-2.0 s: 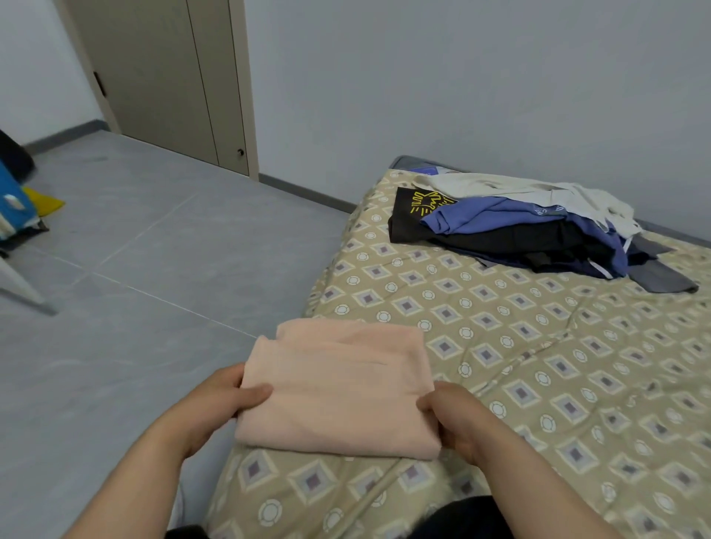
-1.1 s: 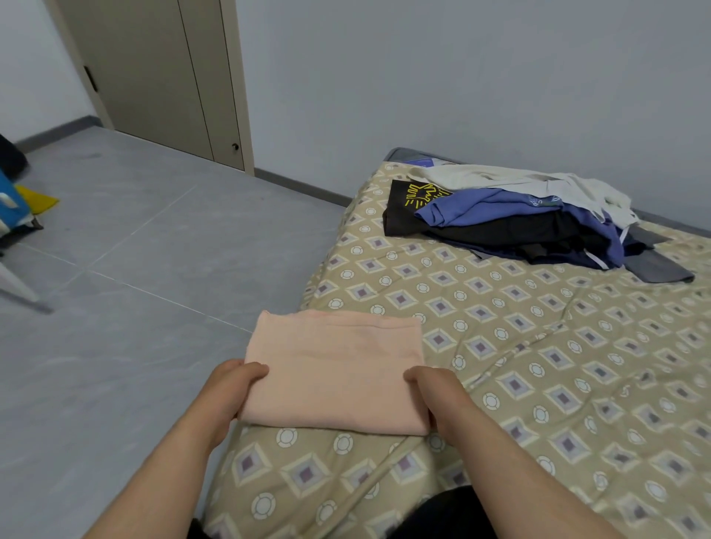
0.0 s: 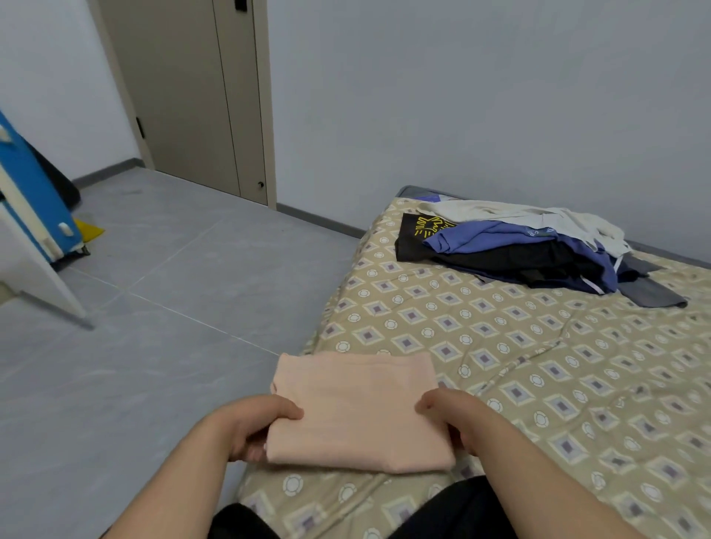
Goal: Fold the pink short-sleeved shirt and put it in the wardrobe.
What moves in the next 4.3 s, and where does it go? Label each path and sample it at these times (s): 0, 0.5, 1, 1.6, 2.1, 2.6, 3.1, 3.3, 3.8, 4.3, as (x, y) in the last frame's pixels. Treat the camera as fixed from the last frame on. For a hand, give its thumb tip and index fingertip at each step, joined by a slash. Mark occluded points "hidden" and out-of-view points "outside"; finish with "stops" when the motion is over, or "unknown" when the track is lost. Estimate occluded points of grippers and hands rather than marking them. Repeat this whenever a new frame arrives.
pink short-sleeved shirt: (359, 411) (354, 410) (303, 335) (244, 289) outside outside hidden hidden hidden hidden
left hand: (299, 417)/(299, 421) (307, 394)/(308, 386) (260, 320)/(256, 311) (210, 300)/(206, 300) outside outside unknown
right hand: (417, 409)/(419, 407) (413, 395)/(407, 385) (354, 307)/(351, 305) (288, 276)/(284, 273) (70, 27)/(75, 8) outside unknown

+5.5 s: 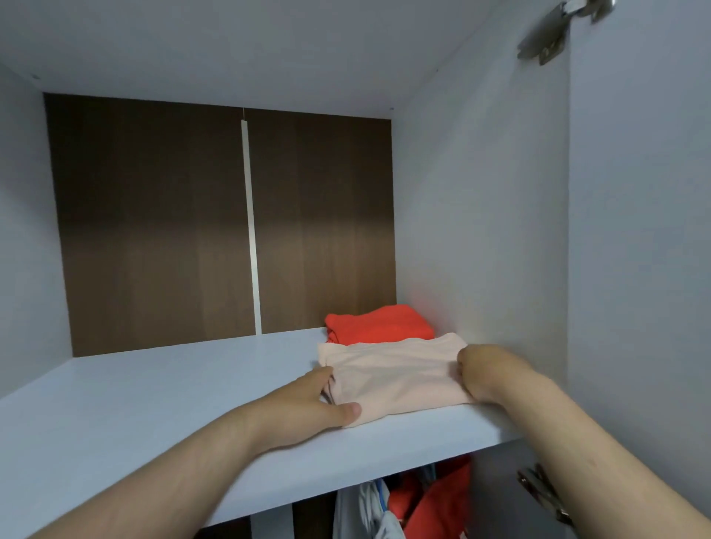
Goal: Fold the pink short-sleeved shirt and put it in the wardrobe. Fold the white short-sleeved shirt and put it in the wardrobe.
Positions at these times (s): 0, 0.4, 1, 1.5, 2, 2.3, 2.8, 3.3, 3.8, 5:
pink short-sleeved shirt: (394, 376) (398, 369) (390, 365) (388, 365) (390, 361) (405, 354) (405, 354) (405, 354) hidden hidden
left hand: (363, 404)/(337, 365) (391, 400)/(358, 361) (368, 365)/(349, 358) (363, 369)/(340, 354) (339, 403)/(327, 398) (352, 414)/(339, 390) outside/(443, 504) unknown
right hand: (466, 366)/(466, 369) (445, 361)/(450, 365) (432, 354)/(449, 355) (416, 352)/(430, 352) (441, 362)/(438, 343) (456, 394)/(450, 359) outside/(688, 532) unknown

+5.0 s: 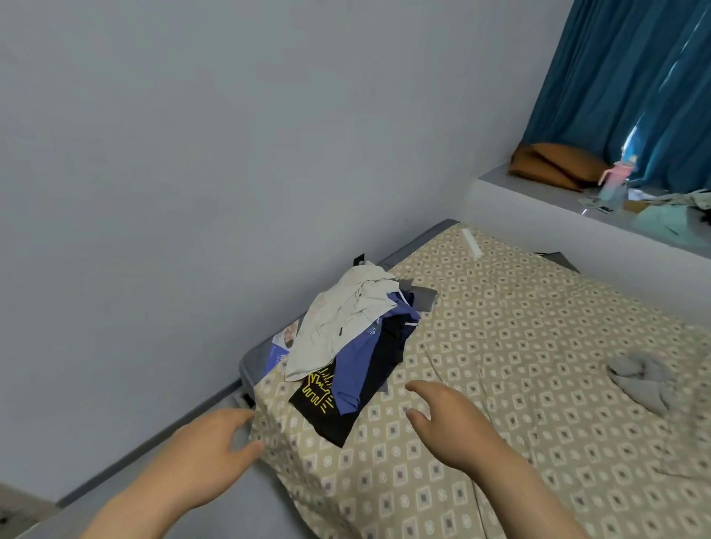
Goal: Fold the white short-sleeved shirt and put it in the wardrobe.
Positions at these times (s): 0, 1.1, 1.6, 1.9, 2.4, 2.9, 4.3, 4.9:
white short-sleeved shirt: (339, 315) (339, 315) (341, 313) (341, 307) (357, 248) (384, 196) (483, 107) (508, 113)
left hand: (267, 432)/(263, 400) (307, 315)/(308, 313) (312, 331)/(311, 329) (308, 320)/(306, 323) (349, 264)/(346, 246) (398, 153)/(407, 145) outside outside
right hand: (408, 402)/(403, 376) (358, 315)/(361, 308) (350, 316)/(366, 317) (360, 305)/(360, 306) (378, 228)/(380, 227) (397, 108)/(398, 105) (511, 36)/(528, 22) (535, 91)/(530, 98)

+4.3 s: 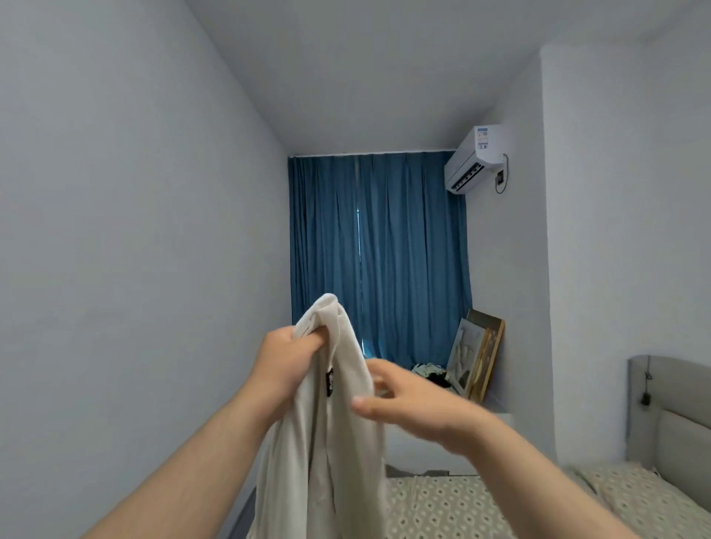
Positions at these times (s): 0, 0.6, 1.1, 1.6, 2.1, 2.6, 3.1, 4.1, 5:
white short-sleeved shirt: (324, 445) (341, 430) (393, 459) (356, 456) (403, 479) (374, 478) (367, 499) (357, 476) (384, 507)
left hand: (335, 329)/(328, 350) (277, 288)/(273, 291) (373, 401)/(383, 398) (320, 354)/(327, 350) (380, 438)/(366, 387) (347, 385)/(350, 385) (324, 374)/(323, 382) (355, 391)/(363, 386) (314, 432)/(339, 401)
right hand: (346, 402)/(345, 377) (371, 424)/(370, 431) (385, 358)/(386, 343) (394, 521)/(391, 500) (395, 371)/(394, 373) (402, 446)/(382, 461) (407, 475)/(392, 477) outside/(353, 477) (474, 390)/(463, 393)

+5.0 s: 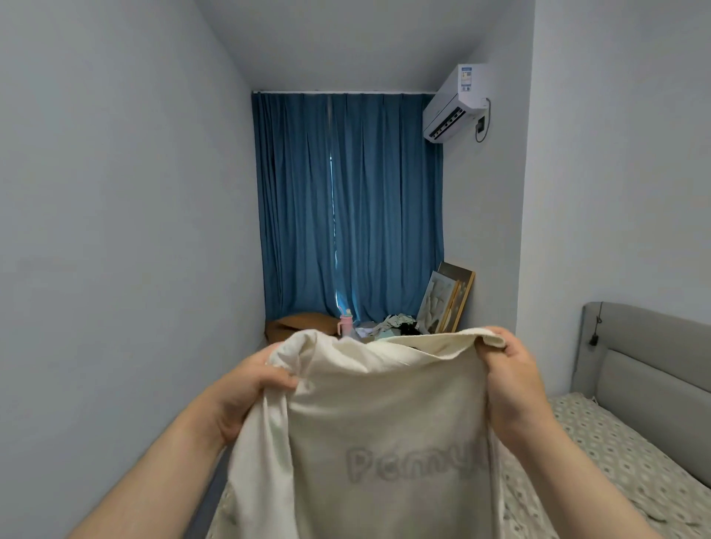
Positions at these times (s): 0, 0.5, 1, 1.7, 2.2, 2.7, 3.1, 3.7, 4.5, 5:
white short-sleeved shirt: (378, 456) (432, 467) (451, 496) (374, 536) (498, 529) (656, 523) outside outside outside outside
left hand: (303, 388)/(327, 353) (331, 401)/(320, 396) (432, 532)/(425, 493) (301, 413)/(315, 408) (410, 397)/(412, 402) (561, 422)/(539, 407) (597, 386)/(612, 396) (689, 443)/(691, 448) outside outside
right hand: (472, 337)/(461, 341) (458, 302)/(446, 301) (453, 307)/(446, 313) (502, 381)/(496, 394) (616, 409)/(657, 437) outside outside outside outside outside

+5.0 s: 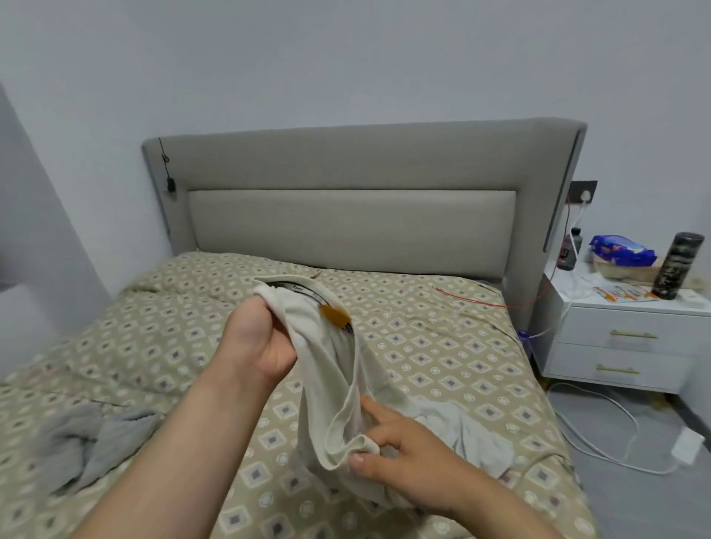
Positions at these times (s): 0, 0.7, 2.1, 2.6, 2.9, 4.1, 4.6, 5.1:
white short-sleeved shirt: (361, 411) (378, 431) (352, 305) (354, 271) (301, 134) (400, 424) (383, 413) (388, 445)
left hand: (297, 291)/(315, 281) (312, 198)/(331, 154) outside/(51, 10) outside unknown
right hand: (341, 455)/(345, 478) (390, 379)/(403, 396) outside outside unknown

